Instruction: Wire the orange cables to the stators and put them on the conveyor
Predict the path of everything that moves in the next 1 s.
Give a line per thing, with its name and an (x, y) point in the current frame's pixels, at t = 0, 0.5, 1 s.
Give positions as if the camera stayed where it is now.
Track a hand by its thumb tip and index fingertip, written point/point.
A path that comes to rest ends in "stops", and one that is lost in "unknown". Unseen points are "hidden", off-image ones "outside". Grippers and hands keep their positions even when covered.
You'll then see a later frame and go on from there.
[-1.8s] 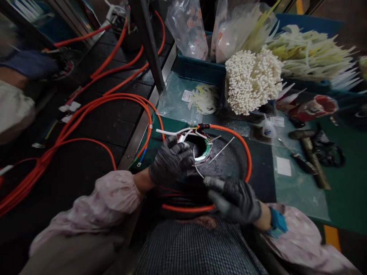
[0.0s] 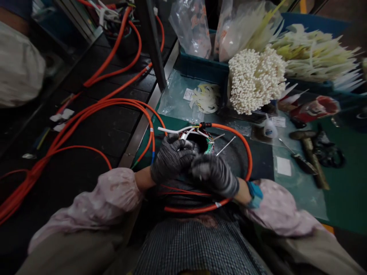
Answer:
small white glue bottle: (270, 128) (276, 126) (241, 159)
left hand: (196, 162)/(196, 160) (166, 152)/(175, 139) (186, 136)/(188, 130)
right hand: (195, 168)/(187, 172) (273, 127)/(281, 125) (238, 166)/(238, 155)

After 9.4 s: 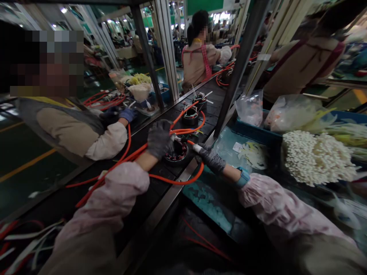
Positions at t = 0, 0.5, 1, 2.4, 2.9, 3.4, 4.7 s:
stator with orange cable: (177, 151) (182, 156) (227, 187) (240, 194) (241, 193) (232, 192) (250, 201)
right hand: (190, 145)/(194, 155) (182, 139)/(185, 151) (256, 223)/(241, 217) unknown

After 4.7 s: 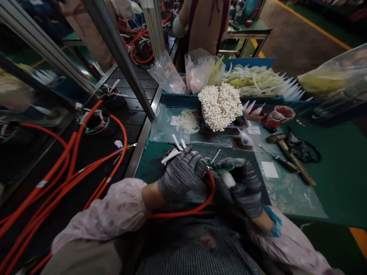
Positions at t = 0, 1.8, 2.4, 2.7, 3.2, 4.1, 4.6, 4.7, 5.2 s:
stator with orange cable: (183, 170) (177, 168) (179, 164) (178, 166) (179, 165) (179, 165) (187, 179) stops
curved green circuit board: (225, 167) (198, 168) (204, 160) (201, 162) (211, 151) hidden hidden hidden hidden
left hand: (203, 168)/(204, 165) (196, 161)/(193, 165) (180, 127)/(175, 126) (180, 127)/(177, 127) (178, 176)/(185, 167) (178, 176)/(181, 149) (183, 207)/(186, 161) (184, 207)/(186, 161) (190, 196)/(188, 166)
right hand: (219, 168)/(223, 166) (191, 177)/(188, 170) (198, 170)/(198, 163) (197, 170)/(196, 165) (210, 156)/(206, 153) (173, 177)/(173, 173) (185, 197)/(177, 192) (184, 196)/(176, 192) (201, 191)/(191, 183)

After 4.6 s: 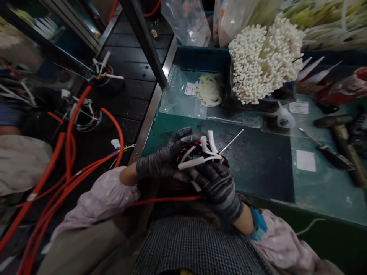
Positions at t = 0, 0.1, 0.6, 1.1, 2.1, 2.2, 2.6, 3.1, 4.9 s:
stator with orange cable: (198, 159) (198, 159) (198, 162) (206, 166) (219, 158) (221, 159) (204, 138) stops
curved green circuit board: hidden hidden hidden hidden (208, 171) (209, 171) (197, 148) hidden (206, 148)
left hand: (191, 186)/(200, 139) (191, 185)/(199, 139) (199, 176)/(201, 145) (210, 184)/(216, 150) (217, 172)/(225, 141) (217, 172)/(225, 142) (204, 154)/(207, 119) (200, 154)/(201, 149) (205, 153)/(202, 149)
right hand: (194, 175)/(186, 170) (193, 175)/(184, 169) (212, 173)/(203, 164) (208, 170)/(217, 144) (223, 167)/(218, 157) (224, 167)/(220, 153) (209, 149)/(209, 144) (221, 152)/(228, 132) unknown

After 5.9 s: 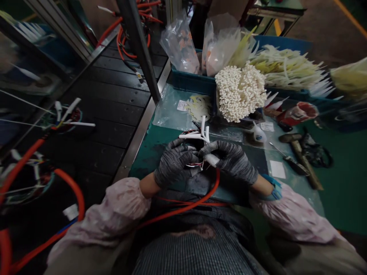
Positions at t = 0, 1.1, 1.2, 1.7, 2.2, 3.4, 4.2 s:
white zip tie: (202, 164) hidden hidden (212, 145) (213, 145) (211, 129) (211, 128)
white zip tie: hidden hidden hidden hidden hidden (201, 169) (194, 160)
curved green circuit board: hidden (185, 157) (187, 157) (196, 159) (198, 159) (201, 150) hidden
left hand: (200, 165)/(198, 162) (190, 162)/(195, 159) (183, 161)/(194, 158) (178, 159)/(185, 162) (189, 166)/(185, 161) (195, 164)/(190, 152) (192, 161)/(191, 152)
right hand: (204, 156)/(200, 154) (213, 132)/(214, 120) (200, 148)/(203, 134) (195, 141)/(191, 129) (222, 121)/(227, 120) (214, 184)/(202, 177) (195, 154)/(193, 150)

